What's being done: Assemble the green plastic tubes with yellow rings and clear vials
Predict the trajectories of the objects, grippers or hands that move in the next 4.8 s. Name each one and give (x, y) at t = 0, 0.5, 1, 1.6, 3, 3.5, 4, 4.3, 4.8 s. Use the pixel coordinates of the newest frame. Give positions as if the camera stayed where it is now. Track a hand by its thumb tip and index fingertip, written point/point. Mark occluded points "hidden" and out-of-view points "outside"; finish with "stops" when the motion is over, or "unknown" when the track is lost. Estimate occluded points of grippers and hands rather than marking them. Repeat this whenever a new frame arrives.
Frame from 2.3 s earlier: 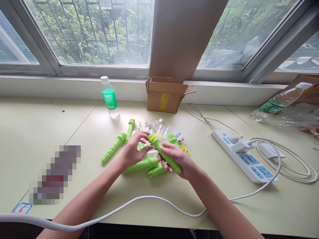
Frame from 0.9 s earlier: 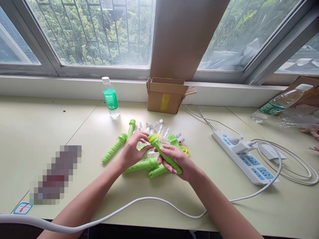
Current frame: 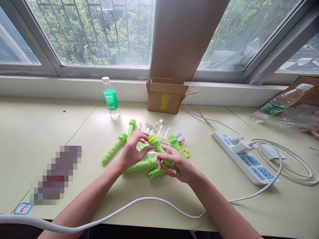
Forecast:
right hand: (157, 154)/(155, 153) (160, 148)/(156, 154) (161, 147)/(157, 155) (161, 146)/(159, 155) (161, 147)/(162, 153) (161, 146)/(157, 154) (160, 149)/(159, 152) (160, 148)/(156, 152) (163, 146)/(157, 152)

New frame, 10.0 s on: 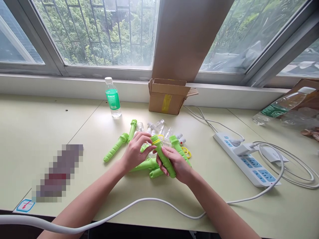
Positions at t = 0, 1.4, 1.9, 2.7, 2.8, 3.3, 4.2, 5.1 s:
right hand: (161, 148)/(159, 156) (159, 149)/(158, 154) (160, 147)/(157, 153) (160, 149)/(157, 149) (160, 149)/(156, 149) (161, 148)/(158, 154) (162, 148)/(160, 147) (162, 146)/(159, 157)

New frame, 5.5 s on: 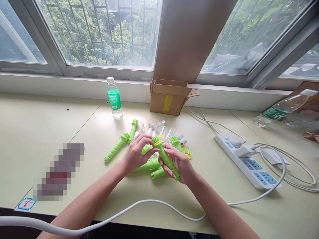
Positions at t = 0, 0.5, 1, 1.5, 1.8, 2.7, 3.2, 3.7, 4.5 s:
left hand: (157, 150)/(153, 146) (158, 150)/(152, 147) (159, 152)/(153, 147) (158, 150)/(152, 147) (154, 143)/(154, 143) (133, 126)/(132, 125) (126, 123)/(124, 122) (124, 122)/(123, 123) (124, 123)/(121, 122)
right hand: (165, 149)/(160, 150) (161, 151)/(156, 155) (163, 150)/(159, 158) (162, 149)/(158, 156) (163, 147)/(159, 153) (164, 146)/(162, 153) stops

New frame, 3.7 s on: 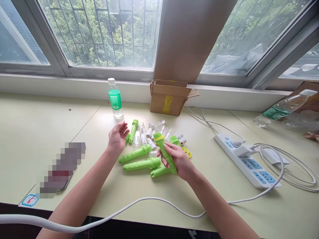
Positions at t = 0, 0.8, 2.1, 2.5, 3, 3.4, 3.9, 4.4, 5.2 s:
clear plastic vial: (137, 138) (137, 138) (137, 138) (137, 138) (137, 138) (137, 138) (137, 138) (137, 137) (132, 128)
left hand: (124, 122)/(123, 123) (125, 123)/(122, 122) (127, 123)/(124, 122) (129, 123)/(128, 121) (134, 133)/(135, 132) (134, 136)/(136, 132) (136, 143)/(144, 136) (134, 137)/(138, 135) (128, 135)/(135, 127)
right hand: (164, 145)/(161, 151) (163, 145)/(161, 152) (163, 146)/(161, 153) (163, 146)/(161, 152) (163, 146)/(160, 152) (163, 146)/(160, 152) (163, 146)/(160, 153) (162, 147)/(160, 153) (159, 150)/(156, 154)

